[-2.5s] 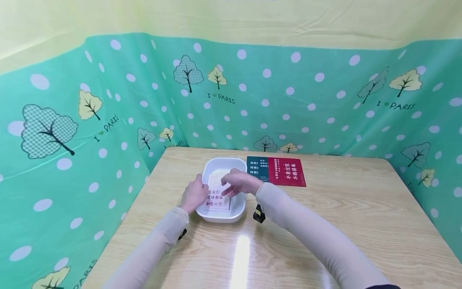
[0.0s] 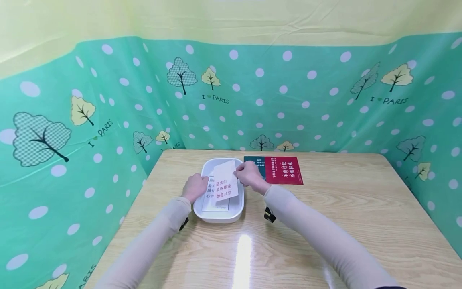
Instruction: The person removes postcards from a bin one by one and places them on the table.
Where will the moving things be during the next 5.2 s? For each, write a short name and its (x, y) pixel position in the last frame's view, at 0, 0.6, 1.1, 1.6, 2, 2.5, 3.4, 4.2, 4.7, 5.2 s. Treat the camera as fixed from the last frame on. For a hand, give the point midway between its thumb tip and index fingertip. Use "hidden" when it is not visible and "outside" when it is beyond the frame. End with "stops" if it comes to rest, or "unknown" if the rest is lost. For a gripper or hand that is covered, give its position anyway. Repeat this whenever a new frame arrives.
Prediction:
pale pink postcard with red text: (225, 181) (234, 175) (244, 171) (256, 170) (265, 169) (276, 169) (293, 169) (299, 169) stops
right hand: (232, 173) (243, 167) (253, 165) (265, 164) (276, 163) (286, 163) (306, 164) (311, 164) stops

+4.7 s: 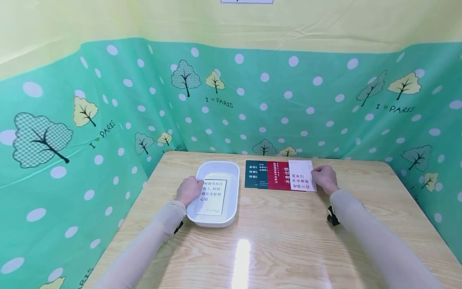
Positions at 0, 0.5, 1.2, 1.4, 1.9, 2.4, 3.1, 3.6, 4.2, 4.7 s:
left hand: (198, 186) (198, 186) (198, 186) (197, 186) (197, 186) (197, 186) (197, 182) (195, 188) (194, 195) (194, 197)
right hand: (314, 173) (314, 173) (315, 174) (315, 174) (315, 174) (317, 181) (343, 201) (349, 219) (333, 213) (314, 201)

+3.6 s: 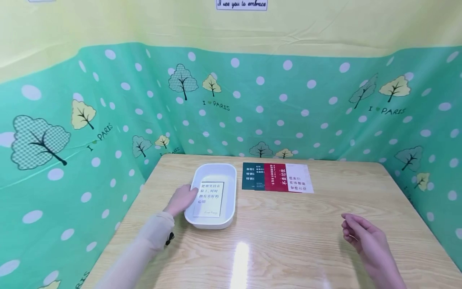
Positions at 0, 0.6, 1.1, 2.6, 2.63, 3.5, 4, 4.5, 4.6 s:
left hand: (193, 190) (192, 197) stops
right hand: (344, 218) (328, 212) (309, 201) (213, 180) (213, 181) (210, 186) (210, 187) stops

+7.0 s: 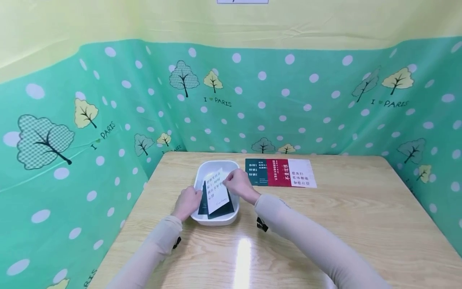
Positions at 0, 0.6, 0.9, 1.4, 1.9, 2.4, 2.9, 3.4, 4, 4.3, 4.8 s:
white postcard with gray text: (217, 192) (221, 184) (225, 181) (228, 179) (233, 180) (239, 179) (244, 179) (250, 180) (253, 187) (253, 192) (255, 199)
right hand: (221, 185) (227, 178) (231, 175) (235, 173) (241, 175) (247, 175) (252, 176) (259, 177) (262, 183) (262, 189) (263, 196)

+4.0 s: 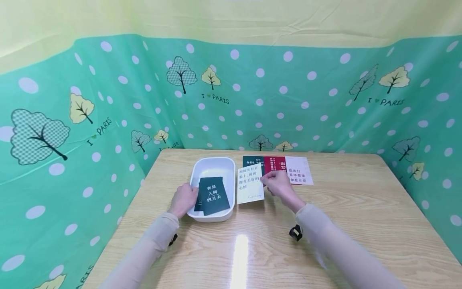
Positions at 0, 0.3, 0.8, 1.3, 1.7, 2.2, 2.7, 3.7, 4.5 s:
white postcard with gray text: (250, 184) (250, 189) (252, 196) (253, 202) stops
right hand: (259, 181) (259, 186) (261, 194) (263, 202) (264, 205) (265, 206) (266, 205) (262, 221) (261, 220)

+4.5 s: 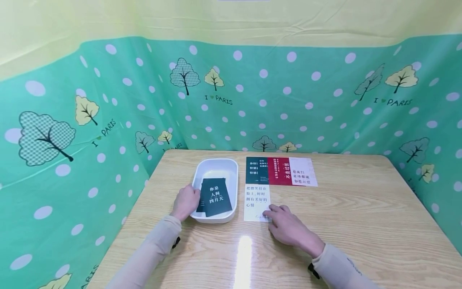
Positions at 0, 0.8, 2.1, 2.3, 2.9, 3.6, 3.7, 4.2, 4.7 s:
right hand: (264, 222) (263, 222) (266, 218) (268, 214) (268, 184) (232, 160) (228, 159) (218, 164) (217, 180)

